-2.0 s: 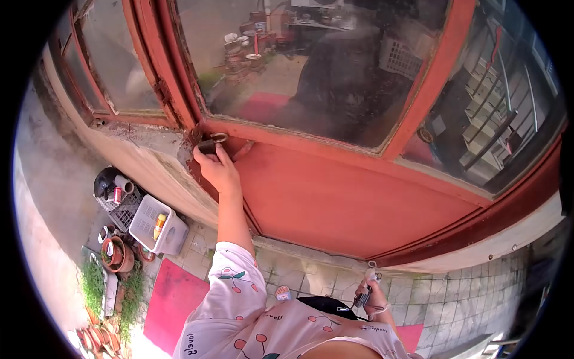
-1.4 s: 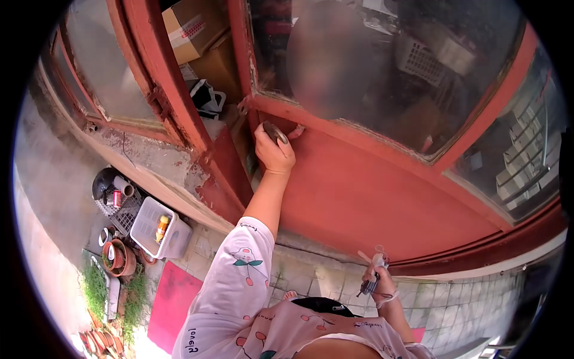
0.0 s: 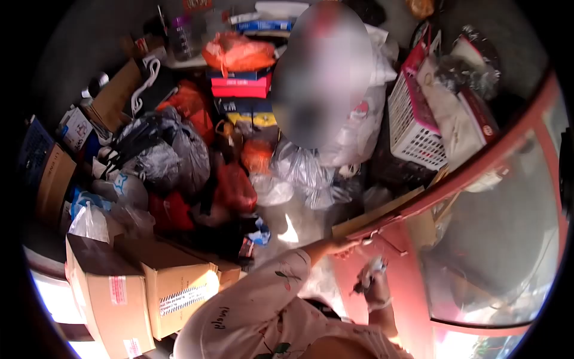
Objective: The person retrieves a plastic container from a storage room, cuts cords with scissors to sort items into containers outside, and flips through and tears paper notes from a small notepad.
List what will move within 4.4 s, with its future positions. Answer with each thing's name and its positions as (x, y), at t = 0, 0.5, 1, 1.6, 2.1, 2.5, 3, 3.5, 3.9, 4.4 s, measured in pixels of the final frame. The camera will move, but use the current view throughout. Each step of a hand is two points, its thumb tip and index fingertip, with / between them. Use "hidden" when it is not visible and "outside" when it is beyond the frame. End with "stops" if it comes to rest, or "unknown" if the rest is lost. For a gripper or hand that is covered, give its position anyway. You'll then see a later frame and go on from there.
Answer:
red wooden door with glass panes: (422, 292) (439, 180) stops
bunch of small metal scissors and flat tools: (362, 285) (322, 146) (292, 92) (286, 87) (273, 86) (270, 84) (286, 81) (320, 99) (343, 108) (367, 124)
left hand: (359, 239)/(351, 251) (252, 211)/(249, 223) (237, 208)/(238, 214) (211, 67)/(203, 67) (236, 47)/(236, 45) (246, 52)/(243, 47) (248, 50)/(245, 45) (234, 69)/(225, 67) (275, 122)/(273, 120) (272, 155)/(269, 154)
right hand: (373, 269)/(368, 265) (327, 127)/(326, 133) (289, 81)/(291, 86) (288, 77)/(287, 81) (275, 78)/(275, 80) (271, 80)/(272, 81) (288, 76)/(287, 80) (322, 94)/(322, 96) (344, 98)/(342, 100) (370, 118)/(370, 120)

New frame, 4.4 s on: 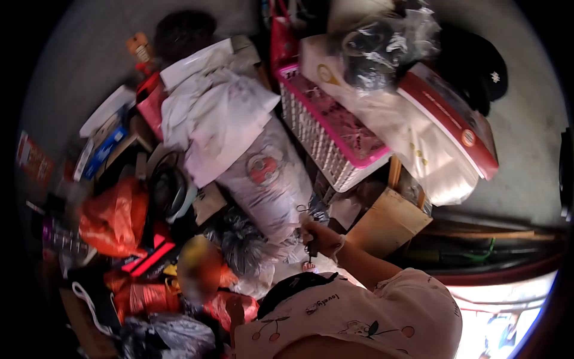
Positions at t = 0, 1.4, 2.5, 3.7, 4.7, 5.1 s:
clear plastic container: (68, 184) (68, 184) (68, 184) (65, 180) (77, 277) (144, 346)
clear plastic lid: hidden hidden hidden hidden (77, 277) (143, 343)
bunch of small metal scissors and flat tools: (308, 238) (209, 272) (84, 219) (93, 219) (96, 218) (88, 218)
left hand: (240, 298)/(236, 296) (259, 357)/(261, 356) (156, 326)/(149, 325) (66, 187)/(58, 179) (80, 290)/(74, 296) (159, 357)/outside
right hand: (304, 225)/(305, 228) (188, 255)/(191, 256) (73, 204)/(76, 208) (91, 209)/(91, 211) (91, 207)/(92, 211) (81, 207)/(83, 212)

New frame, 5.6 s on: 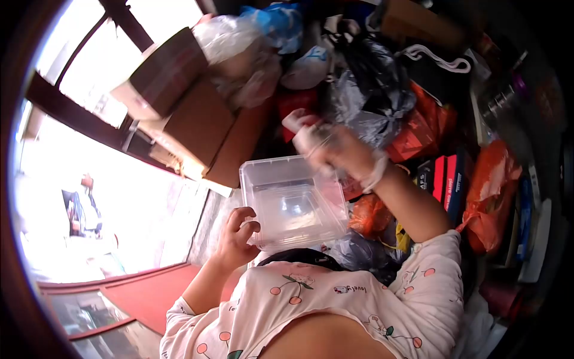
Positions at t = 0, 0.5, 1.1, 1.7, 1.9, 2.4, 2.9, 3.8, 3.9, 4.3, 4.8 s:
clear plastic container: (293, 201) (158, 216) (107, 226) (74, 209) (68, 217) (89, 257) (99, 308) outside outside outside outside
clear plastic lid: (294, 218) (186, 229) (134, 230) (92, 211) (84, 217) (80, 262) (116, 319) outside outside outside outside
bunch of small metal scissors and flat tools: (321, 142) (173, 209) (127, 226) (88, 211) (80, 219) (91, 277) (103, 309) outside outside outside outside
left hand: (260, 239)/(257, 229) (177, 249)/(167, 239) (132, 250)/(124, 245) (89, 221)/(86, 218) (79, 227)/(77, 226) (83, 270)/(83, 270) (117, 321)/(117, 320) outside outside outside outside
right hand: (312, 152)/(315, 157) (151, 189)/(151, 176) (137, 208)/(144, 209) (94, 195)/(99, 194) (87, 204)/(90, 203) (90, 246)/(93, 244) (96, 302)/(98, 301) outside outside outside outside

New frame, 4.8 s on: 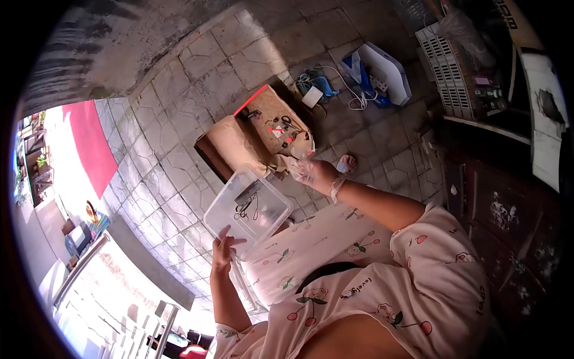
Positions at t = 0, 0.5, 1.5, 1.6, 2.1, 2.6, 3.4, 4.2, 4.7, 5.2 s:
clear plastic container: (248, 213) (273, 175) (276, 183) (276, 184) (276, 180) (259, 171) stops
clear plastic lid: (247, 287) (268, 219) (276, 225) (275, 225) (276, 222) (281, 212) stops
bunch of small metal scissors and flat tools: (248, 202) (265, 172) (273, 177) (273, 177) (273, 173) (254, 168) stops
black-handled scissors: (289, 123) (289, 123) (289, 123) (289, 123) hidden hidden hidden (285, 131) (280, 133) (267, 170)
small round black piece: hidden (288, 141) (267, 187) (267, 187) (267, 184) (254, 179) stops
small black square block: hidden (283, 145) hidden hidden (267, 189) (255, 183) (259, 180) (256, 181) stops
left hand: (230, 238)/(231, 227) (262, 192)/(260, 189) (265, 199)/(261, 195) (265, 199)/(261, 195) (265, 196)/(261, 192) (258, 193)/(254, 188) stops
right hand: (297, 177)/(294, 164) (281, 121)/(279, 118) (280, 147)/(280, 145) (273, 146)/(275, 143) (287, 127)/(288, 123) (281, 118)/(282, 117) (275, 122)/(276, 115) (287, 138)/(290, 131) (285, 135)/(286, 134) (261, 130)/(261, 128)

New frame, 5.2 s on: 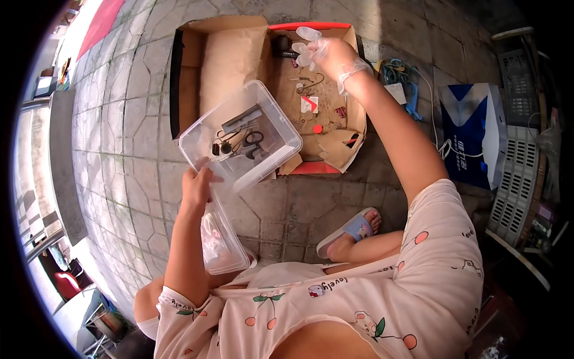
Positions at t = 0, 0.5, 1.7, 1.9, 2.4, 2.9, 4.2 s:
clear plastic container: (240, 137) (256, 162) (261, 159) (263, 158) (264, 156) (264, 154) (276, 167)
clear plastic lid: (223, 239) (229, 250) (234, 245) (235, 244) (234, 245) (233, 247) (234, 250)
bunch of small metal scissors and flat tools: (239, 126) (255, 145) (260, 141) (261, 141) (263, 141) (261, 142) (260, 155)
black-handled scissors: (252, 145) (265, 163) (270, 159) (271, 158) (272, 159) (271, 159) (279, 169)
small round black piece: (225, 148) (242, 167) (247, 162) (248, 162) (249, 162) (249, 162) (256, 168)
small black square block: (216, 149) (233, 169) (238, 164) (238, 163) (239, 165) (240, 165) (246, 170)
small pink binder clip: (341, 112) hidden (249, 178) (250, 177) (252, 179) (250, 180) (255, 188)
curved metal hook: (312, 82) (312, 82) (275, 99) hidden hidden hidden hidden
left hand: (207, 171)/(209, 161) (221, 189)/(221, 176) (226, 182)/(226, 171) (227, 183)/(226, 171) (229, 183)/(228, 172) (228, 182)/(228, 170) (236, 188)/(235, 173)
right hand: (305, 53)/(306, 54) (332, 105)/(335, 104) (275, 104)/(278, 95) (334, 104)/(336, 101) (333, 132)/(332, 127) (312, 81)/(309, 85) (270, 136)/(269, 139)

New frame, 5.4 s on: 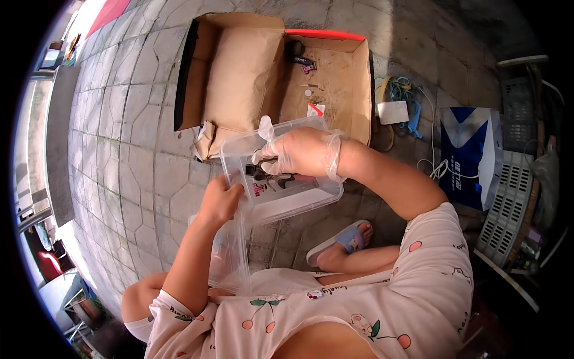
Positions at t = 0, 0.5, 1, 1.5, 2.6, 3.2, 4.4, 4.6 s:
clear plastic container: (282, 172) (274, 184) (271, 188) (271, 183) (278, 182) (291, 186) stops
clear plastic lid: (230, 254) (231, 255) (233, 265) (229, 256) (232, 258) stops
bunch of small metal scissors and flat tools: hidden (271, 163) (268, 165) (265, 160) (275, 163) (289, 167) stops
black-handled scissors: (283, 179) (282, 182) (280, 182) (279, 178) (283, 182) (296, 187) stops
small round black piece: hidden (256, 187) (255, 189) (253, 182) (259, 183) (270, 187) stops
small black square block: (250, 170) (247, 181) (246, 184) (245, 178) (250, 178) (262, 180) stops
small pink binder clip: (259, 189) (258, 199) (257, 200) (255, 194) (260, 194) (270, 199) stops
small brownish roll: (295, 48) (295, 48) (298, 56) (293, 136) (298, 170) (311, 177) stops
slim black rectangular case: (304, 61) (304, 61) (304, 61) (304, 61) (313, 69) (332, 65) (338, 75) (329, 79)
left hand: (238, 188)/(241, 175) (238, 206)/(239, 194) (238, 211)/(235, 198) (235, 201)/(234, 186) (242, 201)/(241, 188) (252, 201)/(253, 189) (250, 202)/(249, 187) (252, 201)/(250, 185)
right hand: (271, 168)/(268, 153) (300, 57)/(312, 54) (298, 54)/(296, 56) (300, 127)/(289, 127) (317, 71)/(313, 77) (339, 49)/(309, 60) (339, 66)/(329, 67) (331, 71)/(321, 73)

